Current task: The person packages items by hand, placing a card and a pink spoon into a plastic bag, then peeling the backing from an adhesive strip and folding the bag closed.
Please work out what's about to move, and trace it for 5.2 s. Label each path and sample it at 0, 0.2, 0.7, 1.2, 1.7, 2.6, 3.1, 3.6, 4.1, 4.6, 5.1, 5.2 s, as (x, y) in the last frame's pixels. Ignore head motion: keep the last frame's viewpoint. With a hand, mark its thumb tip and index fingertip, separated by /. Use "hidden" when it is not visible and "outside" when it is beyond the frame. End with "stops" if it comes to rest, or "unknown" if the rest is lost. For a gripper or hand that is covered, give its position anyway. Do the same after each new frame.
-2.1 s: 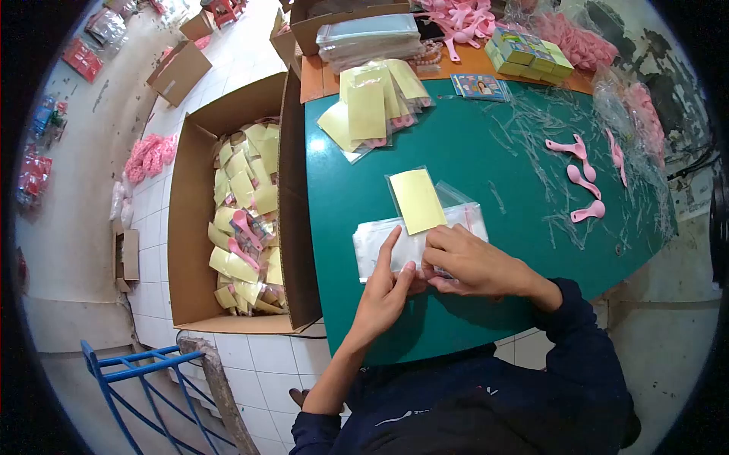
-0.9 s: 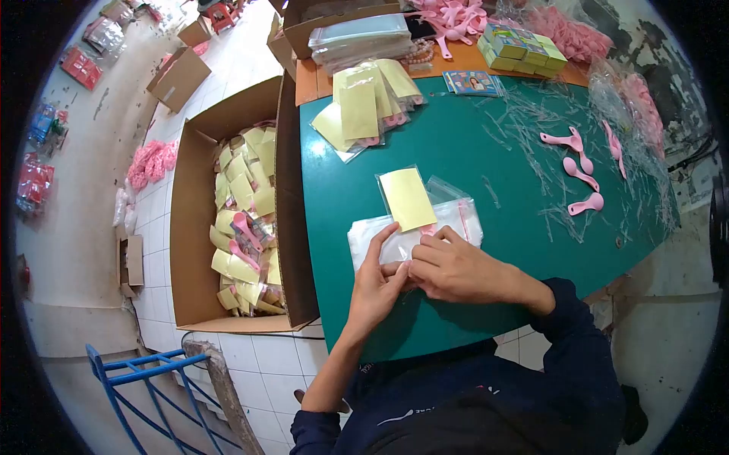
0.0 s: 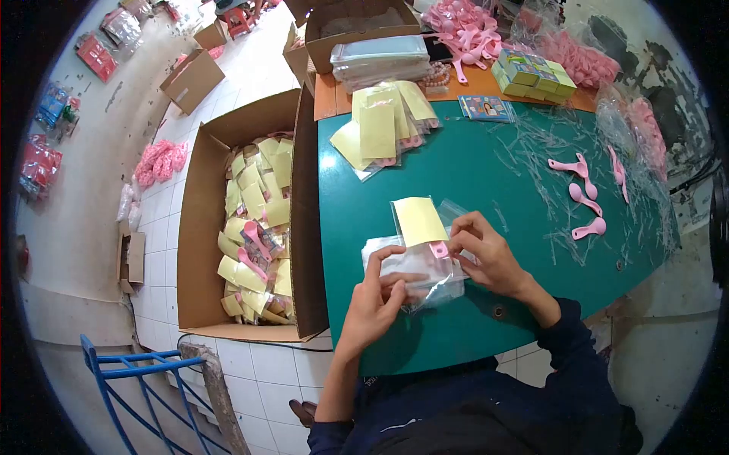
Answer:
clear packet with yellow-backed card and pink spoon: (423, 232) (425, 238) (423, 234) (421, 233) (410, 137) stops
pink plastic spoon: (589, 229) (589, 229) (589, 229) (589, 229) (589, 229) (480, 162) (448, 180) (418, 229) (413, 229) (436, 240) (432, 249) (432, 249)
picture card with yellow back: hidden hidden hidden hidden hidden hidden hidden hidden (485, 107) (493, 181) (484, 190) (485, 194)
clear plastic bag: (451, 213) (451, 213) (451, 213) (451, 213) (451, 213) (427, 232) (417, 226) (421, 217) (416, 209) (446, 231) (442, 238) (441, 238)
left hand: (406, 280)/(407, 258) (419, 282)/(415, 270) (417, 276)/(410, 274) (415, 272)/(408, 258) (401, 180)/(388, 158) (427, 205)/(420, 195) (423, 202)/(417, 186) (401, 181)/(422, 180) (385, 186)/(405, 182) (425, 201)/(437, 201) (422, 207)/(437, 206) (424, 209)/(437, 207)
right hand: (454, 259)/(453, 249) (457, 265)/(458, 255) (449, 252)/(452, 253) (450, 251)/(447, 242) (515, 195)/(506, 170) (501, 134)/(495, 128) (462, 146)/(468, 136) (456, 148)/(451, 149) (507, 98)/(510, 94) (522, 167)/(519, 151) (516, 173)/(518, 156) (514, 172)/(517, 161)

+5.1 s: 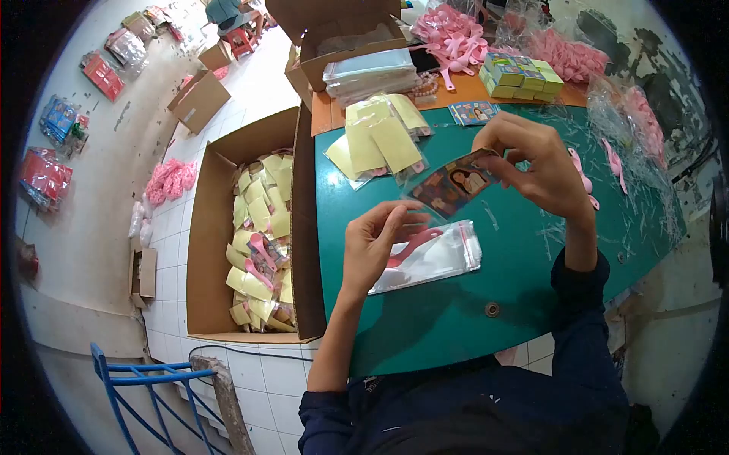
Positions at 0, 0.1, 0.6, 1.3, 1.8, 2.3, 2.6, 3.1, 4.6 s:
pink plastic spoon: (412, 245) (412, 245) (418, 254) (434, 222) (437, 188) (438, 212) (439, 225) (440, 245) (444, 247)
picture card with yellow back: (453, 184) (456, 188) (431, 226) (429, 205) (440, 179) (423, 200) (424, 205) (420, 216) (422, 218)
clear plastic bag: (419, 233) (419, 234) (426, 237) (441, 207) (448, 184) (426, 213) (426, 216) (424, 233) (424, 226)
left hand: (401, 206)/(417, 205) (403, 208)/(417, 206) (417, 224)/(406, 187) (404, 234)/(382, 183) (406, 219)/(384, 191) (414, 259)/(401, 229) (418, 256)/(411, 226) (420, 258)/(431, 253) (418, 254)/(413, 253)
right hand: (483, 165)/(483, 149) (483, 165)/(483, 153) (449, 223)/(447, 206) (455, 193)/(456, 184) (452, 183)/(454, 170) (437, 272)/(438, 259) (429, 279)/(430, 267) (539, 160)/(539, 149) (451, 239)/(457, 235)

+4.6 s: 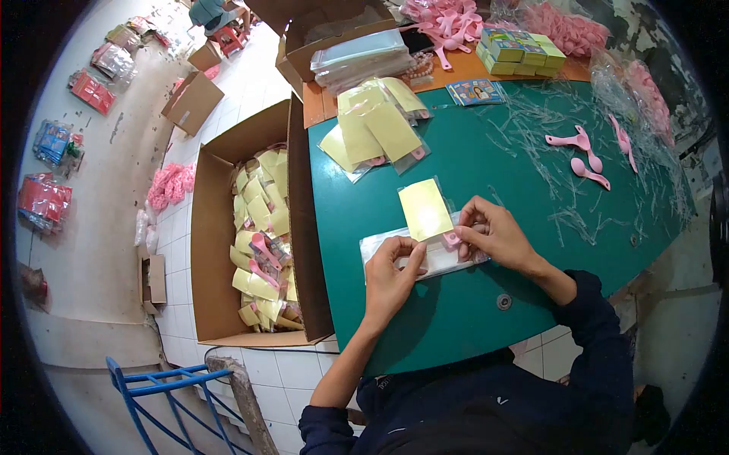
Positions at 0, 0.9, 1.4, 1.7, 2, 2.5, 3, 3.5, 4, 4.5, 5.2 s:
pink plastic spoon: (450, 238) (435, 187) (425, 159) stops
pink plastic spoon: (589, 174) (589, 174) (613, 158) (608, 107) (523, 184) (482, 160) (455, 189) (428, 249) (411, 234) (403, 284) (408, 284)
picture card with yellow back: (425, 209) (377, 130) (430, 171) stops
picture card with yellow back: hidden hidden hidden hidden hidden hidden hidden hidden (477, 90) (471, 128) (469, 202)
clear plastic bag: (428, 217) (377, 136) (427, 167) stops
clear plastic bag: hidden (436, 248) (436, 248) (436, 243) (437, 242) (438, 238) (434, 239) (435, 233) (428, 225) (428, 245) (426, 251)
left hand: (422, 248)/(418, 247) (394, 173)/(380, 151) (423, 206)/(412, 183) (448, 227)/(445, 209) (443, 219)/(436, 211) (428, 204)/(420, 192) (427, 203)/(428, 187) (416, 206)/(441, 208) (390, 200)/(421, 195) (409, 203)/(437, 204) (408, 208)/(430, 209)
right hand: (458, 231)/(463, 225) (545, 154)/(537, 136) (625, 156)/(626, 154) (620, 80)/(621, 75) (503, 142)/(503, 134) (489, 127)/(493, 122) (468, 147)/(476, 132) (468, 151)/(458, 158) (496, 79)/(500, 77) (507, 101)/(502, 95) (501, 165)/(496, 151)

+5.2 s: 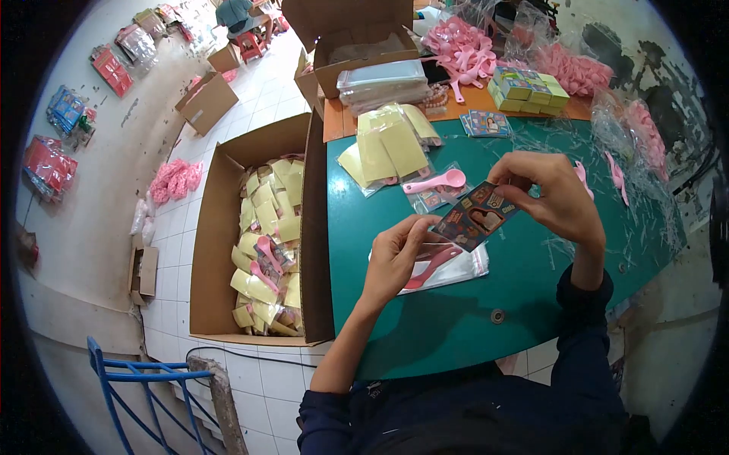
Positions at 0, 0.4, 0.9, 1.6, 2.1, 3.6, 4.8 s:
pink plastic spoon: (432, 266) (429, 268) (434, 273) (434, 282) (431, 275) (465, 246) (444, 270)
picture card with yellow back: (476, 215) (473, 212) (458, 240) (467, 251) (451, 253) (428, 213) (424, 237)
clear plastic bag: (439, 253) (437, 254) (446, 253) (445, 257) (443, 257) (439, 226) (430, 255)
left hand: (421, 219)/(440, 223) (417, 219)/(435, 225) (435, 231)/(445, 219) (443, 246)/(446, 233) (439, 238)/(440, 223) (398, 256)/(395, 236) (425, 283)/(422, 259)
right hand: (504, 186)/(501, 174) (504, 183)/(501, 174) (477, 224)/(482, 212) (484, 235)/(481, 224) (460, 249)/(468, 237) (457, 246)/(455, 225) (481, 268)/(483, 253)

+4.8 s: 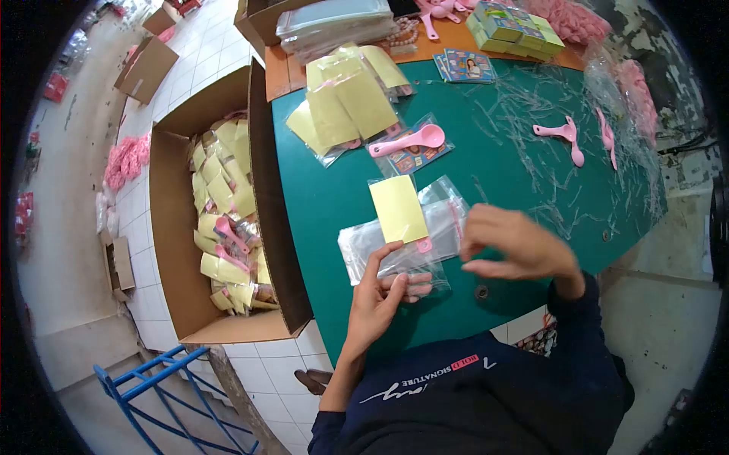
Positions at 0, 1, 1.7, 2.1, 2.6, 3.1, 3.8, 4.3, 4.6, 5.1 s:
pink plastic spoon: (423, 243) (427, 242) (421, 245) (423, 268) (429, 274) (427, 277) (383, 159) stops
pink plastic spoon: (555, 131) (555, 131) (555, 131) (555, 131) (555, 131) (555, 131) (548, 129) (609, 135) (612, 155) (478, 205)
picture card with yellow back: (399, 209) (400, 212) (397, 211) (400, 232) (400, 240) (397, 243) (358, 125) stops
clear plastic bag: (407, 231) (405, 226) (403, 230) (408, 259) (403, 248) (401, 249) (360, 131) stops
clear plastic bag: hidden hidden hidden hidden hidden hidden (426, 231) (421, 224) (424, 235) (418, 244)
left hand: (405, 274)/(399, 244) (411, 278)/(380, 234) (400, 274)/(408, 256) (383, 293)/(383, 270) (401, 288)/(394, 285) (394, 287)/(385, 268) (434, 223)/(430, 194) (433, 218)/(431, 191) (433, 219)/(425, 202) (424, 218)/(420, 209)
right hand: (471, 272)/(473, 255) (428, 293)/(429, 282) (559, 159)/(562, 125) (430, 281)/(431, 271) (434, 264)/(438, 261) (432, 267)/(425, 243) (554, 131)/(549, 118) (624, 119)/(623, 115) (627, 129)/(630, 128) (510, 187)/(515, 183)

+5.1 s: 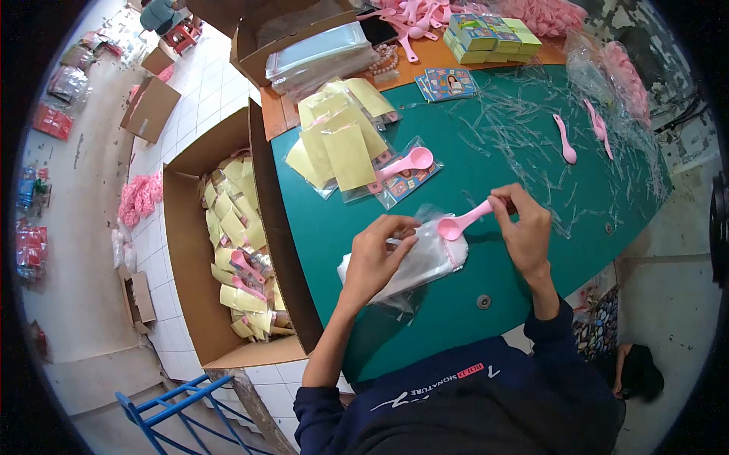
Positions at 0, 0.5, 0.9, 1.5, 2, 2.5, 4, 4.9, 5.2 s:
pink plastic spoon: (467, 218) (457, 224) (446, 244) (404, 295) (396, 291) (386, 269) (401, 312) (408, 283) (410, 259)
picture card with yellow back: hidden hidden hidden (448, 82) (453, 80) (458, 214) (458, 273) (440, 255) (440, 235)
clear plastic bag: (412, 262) (413, 271) (424, 267) (410, 281) (400, 274) (404, 258) (413, 287) (420, 265) (423, 243)
left hand: (416, 237)/(412, 230) (424, 261)/(408, 220) (426, 243)/(431, 221) (380, 268)/(401, 265) (383, 238)/(407, 241) (384, 226)/(401, 225) (410, 260)/(415, 236) (425, 229)/(419, 225) (428, 209)/(423, 203)
right hand: (494, 198)/(499, 193) (494, 194)/(503, 187) (466, 213)/(475, 204) (453, 79)/(448, 62) (463, 68)/(462, 63) (467, 202)/(453, 176) (484, 259)/(478, 245) (452, 244)/(456, 233) (438, 230)/(447, 220)

